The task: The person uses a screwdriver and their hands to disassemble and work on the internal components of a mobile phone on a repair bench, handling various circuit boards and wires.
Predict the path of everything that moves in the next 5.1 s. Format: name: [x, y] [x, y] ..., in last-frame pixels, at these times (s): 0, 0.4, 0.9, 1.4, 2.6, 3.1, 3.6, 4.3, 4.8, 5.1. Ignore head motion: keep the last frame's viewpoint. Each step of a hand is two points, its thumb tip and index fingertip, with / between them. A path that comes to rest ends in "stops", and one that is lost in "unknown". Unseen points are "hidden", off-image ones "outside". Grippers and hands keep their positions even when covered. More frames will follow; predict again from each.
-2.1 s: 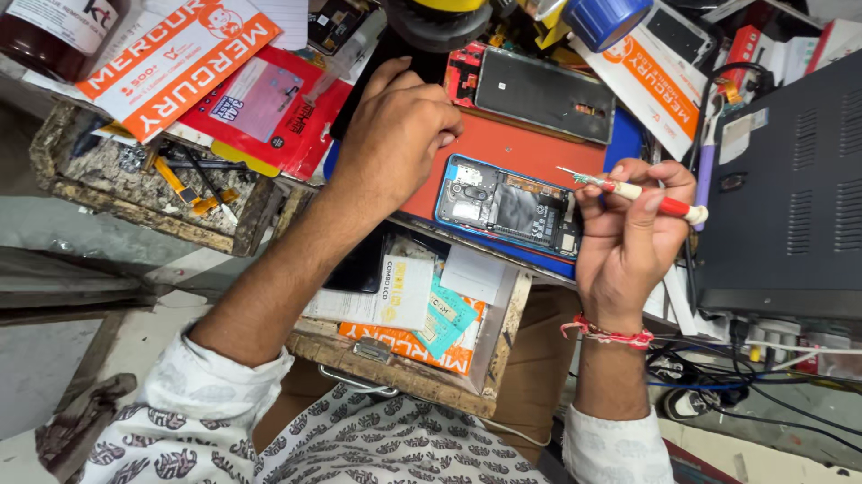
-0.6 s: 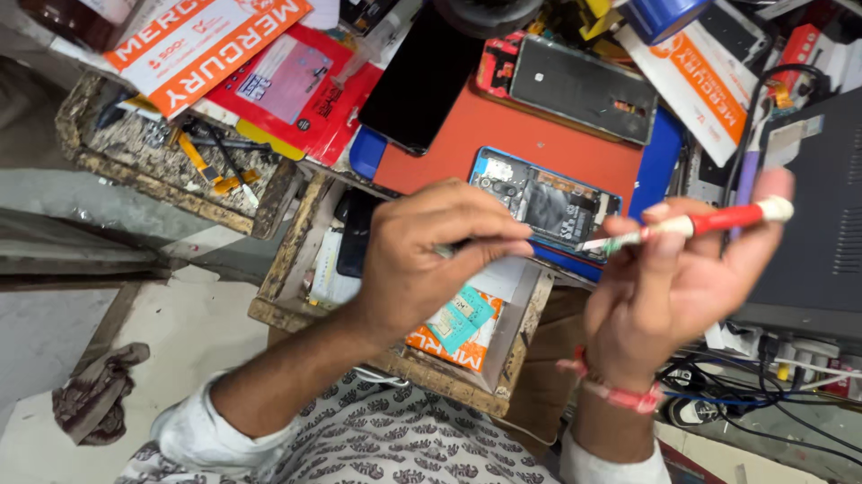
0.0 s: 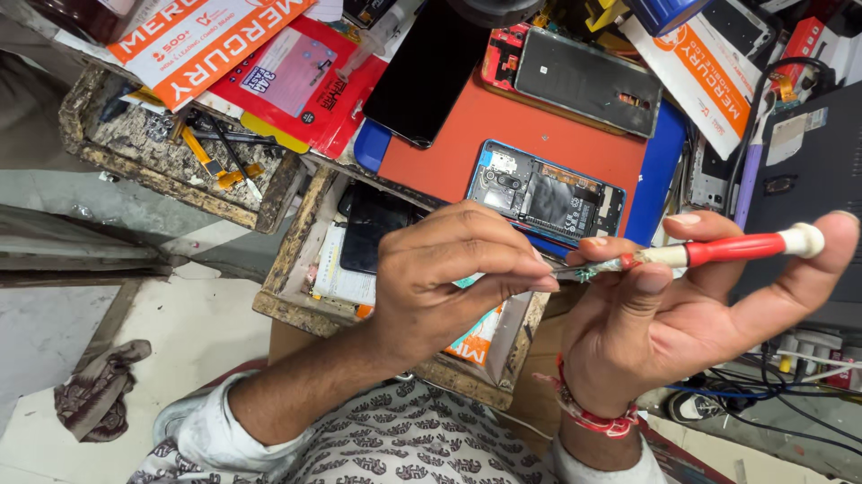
red and white screwdriver: [695, 254] [633, 232] [622, 229] [654, 238] [682, 171] [635, 144] [593, 134] [556, 142] [559, 149] [557, 143]
left hand: [544, 289]/[542, 268] [543, 293]/[540, 275] [547, 286]/[542, 272] [549, 283]/[540, 265] [507, 237]/[513, 176] [505, 246]/[512, 190] [497, 237]/[508, 192] stops
right hand: [656, 242]/[827, 251] [633, 245]/[711, 200] [631, 244]/[674, 195] [638, 248]/[745, 217] [683, 168]/[770, 156] [610, 147]/[737, 113] [568, 143]/[669, 104] [548, 148]/[602, 112] [550, 149]/[601, 118] [548, 143]/[599, 108]

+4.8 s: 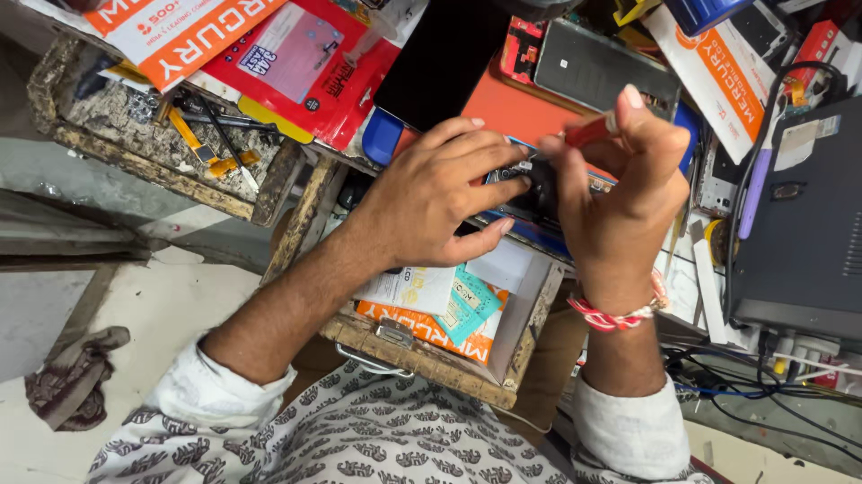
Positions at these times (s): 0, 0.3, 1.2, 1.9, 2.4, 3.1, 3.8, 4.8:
red and white screwdriver: [579, 136] [578, 129] [582, 134] [581, 140] [665, 186] [640, 240] [640, 244] [622, 190]
left hand: [505, 227]/[518, 184] [506, 228]/[517, 184] [504, 230]/[521, 186] [508, 231]/[523, 191] [524, 201]/[537, 173] [548, 240]/[543, 232] [530, 263]/[534, 247] [525, 201]/[535, 162]
right hand: [568, 136]/[627, 103] [566, 130]/[625, 93] [570, 135]/[640, 102] [564, 144]/[635, 104] [631, 181]/[747, 176] [610, 238]/[722, 229] [615, 249]/[728, 236] [597, 199]/[722, 187]

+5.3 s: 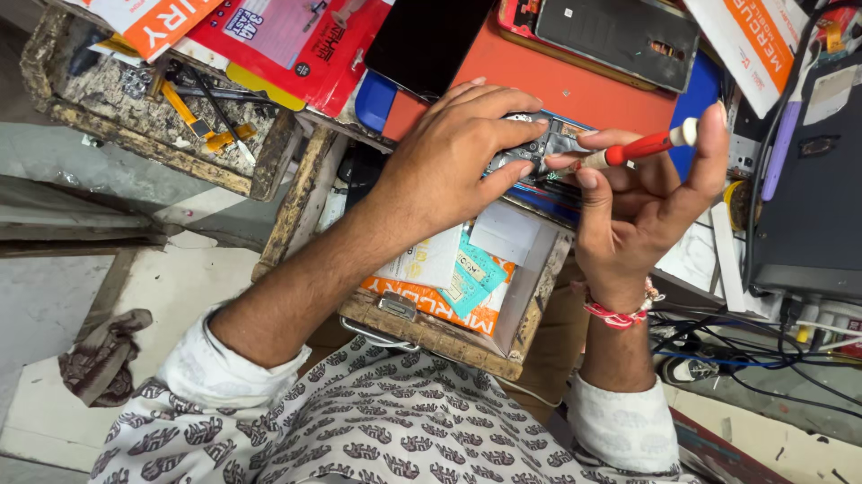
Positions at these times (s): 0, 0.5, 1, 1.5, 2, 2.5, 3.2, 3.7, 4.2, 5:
red and white screwdriver: [617, 156] [591, 165] [595, 164] [581, 157] [583, 166] [594, 167] [634, 153] [626, 157] [654, 139] [647, 117]
left hand: [527, 172]/[539, 127] [527, 173]/[539, 130] [525, 173]/[539, 131] [527, 170]/[538, 128] [526, 172]/[539, 130] [526, 174]/[537, 132] [529, 174]/[545, 147] [539, 171]/[536, 161] [529, 135]/[522, 130] [539, 136]/[528, 133]
right hand: [587, 162]/[709, 136] [567, 173]/[645, 148] [549, 164]/[646, 123] [561, 175]/[640, 130] [560, 170]/[626, 136] [567, 170]/[644, 134] [602, 150]/[722, 132] [600, 152]/[722, 136] [628, 134]/[753, 130] [625, 115]/[753, 106]

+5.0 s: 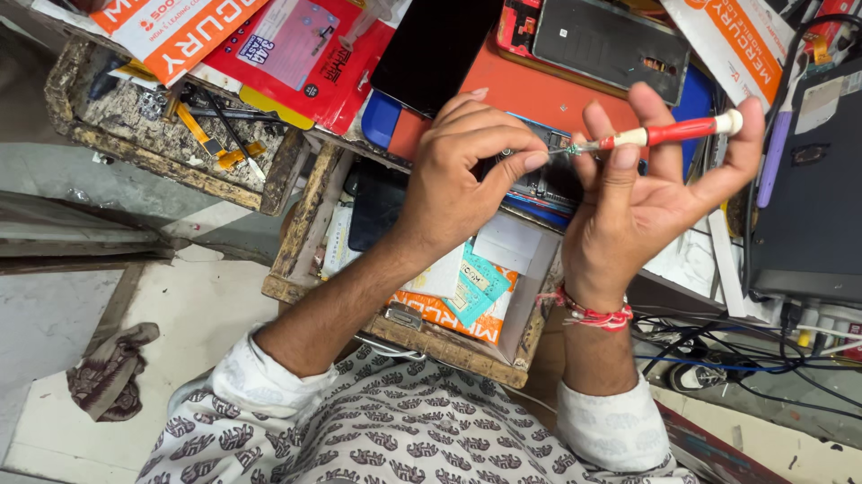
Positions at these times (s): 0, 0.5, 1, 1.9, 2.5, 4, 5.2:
red and white screwdriver: [645, 137] [586, 156] [568, 161] [574, 163] [569, 163] [547, 173] [599, 162]
left hand: [543, 156]/[532, 152] [492, 202]/[496, 170] unknown
right hand: [624, 136]/[746, 127] [565, 164]/[671, 129] [547, 164]/[637, 131] [550, 165]/[646, 136] [548, 167]/[640, 136] [518, 176]/[591, 138] [569, 172]/[693, 136]

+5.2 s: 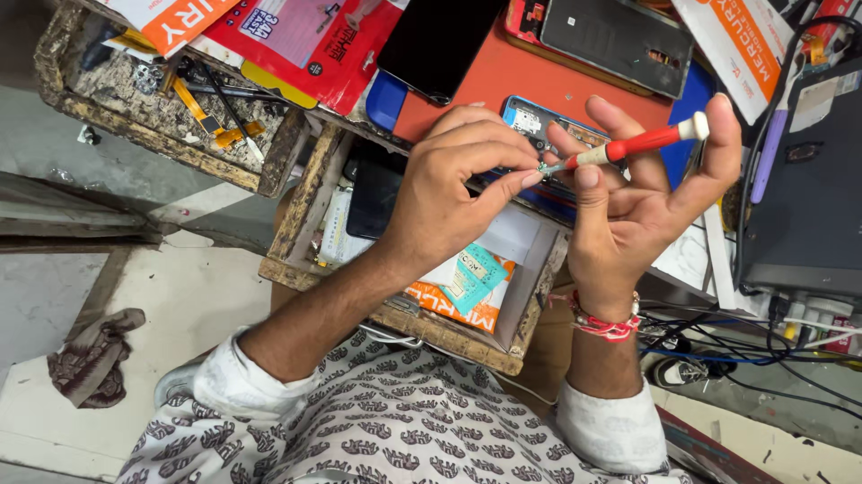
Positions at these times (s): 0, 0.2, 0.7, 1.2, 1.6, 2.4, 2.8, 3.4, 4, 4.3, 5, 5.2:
red and white screwdriver: [614, 151] [621, 148] [625, 145] [629, 141] [638, 141] [641, 155] [601, 138] [563, 136] [555, 130] [531, 141] [545, 132] [587, 126]
left hand: [533, 177]/[531, 165] [534, 176]/[529, 166] [538, 164]/[530, 164] [547, 150]/[532, 152] [539, 140]/[524, 146] [529, 180]/[529, 167] [507, 185]/[498, 134] [482, 189]/[485, 165] [481, 192]/[486, 177] [481, 189]/[489, 174] [479, 191]/[490, 172] [486, 186]/[493, 162]
right hand: [583, 160]/[713, 126] [589, 153]/[723, 120] [594, 154]/[722, 119] [597, 152]/[727, 119] [607, 150]/[736, 121] [605, 157]/[746, 147] [567, 142]/[699, 126] [541, 146]/[630, 113] [526, 130]/[603, 78] [521, 138]/[573, 101] [526, 142]/[590, 95] [561, 128]/[669, 95]

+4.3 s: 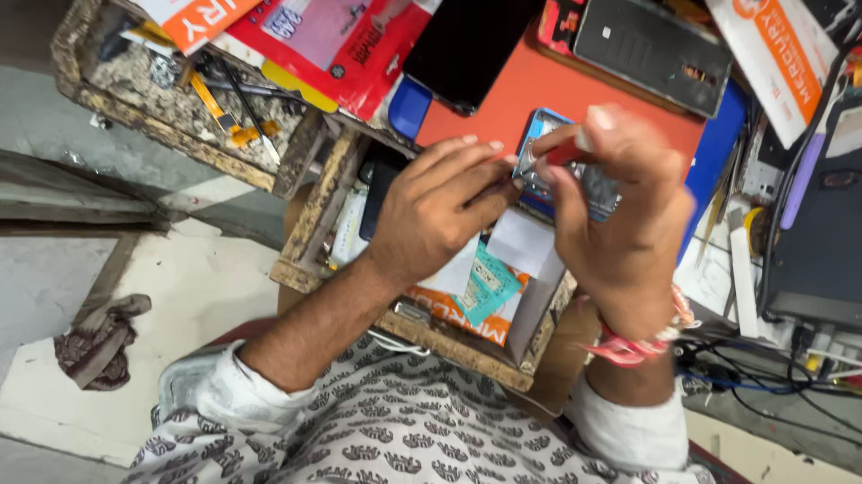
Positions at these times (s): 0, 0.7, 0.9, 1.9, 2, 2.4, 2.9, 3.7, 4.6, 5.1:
red and white screwdriver: [560, 155] [575, 145] [620, 140] [643, 153] [665, 149] [658, 152] [646, 167] [618, 136] [602, 132] [613, 128]
left hand: [502, 198]/[510, 183] [499, 200]/[512, 181] [508, 196]/[516, 172] [550, 188]/[553, 168] [545, 172]/[539, 162] [544, 171]/[524, 168] [540, 168]/[515, 166] [498, 160]/[521, 136] [499, 165]/[523, 138] [527, 164]/[532, 132]
right hand: [548, 149]/[611, 117] [553, 153]/[629, 112] [591, 140]/[712, 114] [621, 153]/[751, 141] [639, 152]/[770, 143] [637, 151]/[768, 145] [621, 154]/[752, 161] [594, 142]/[707, 122] [562, 129]/[667, 89] [578, 138]/[682, 103]

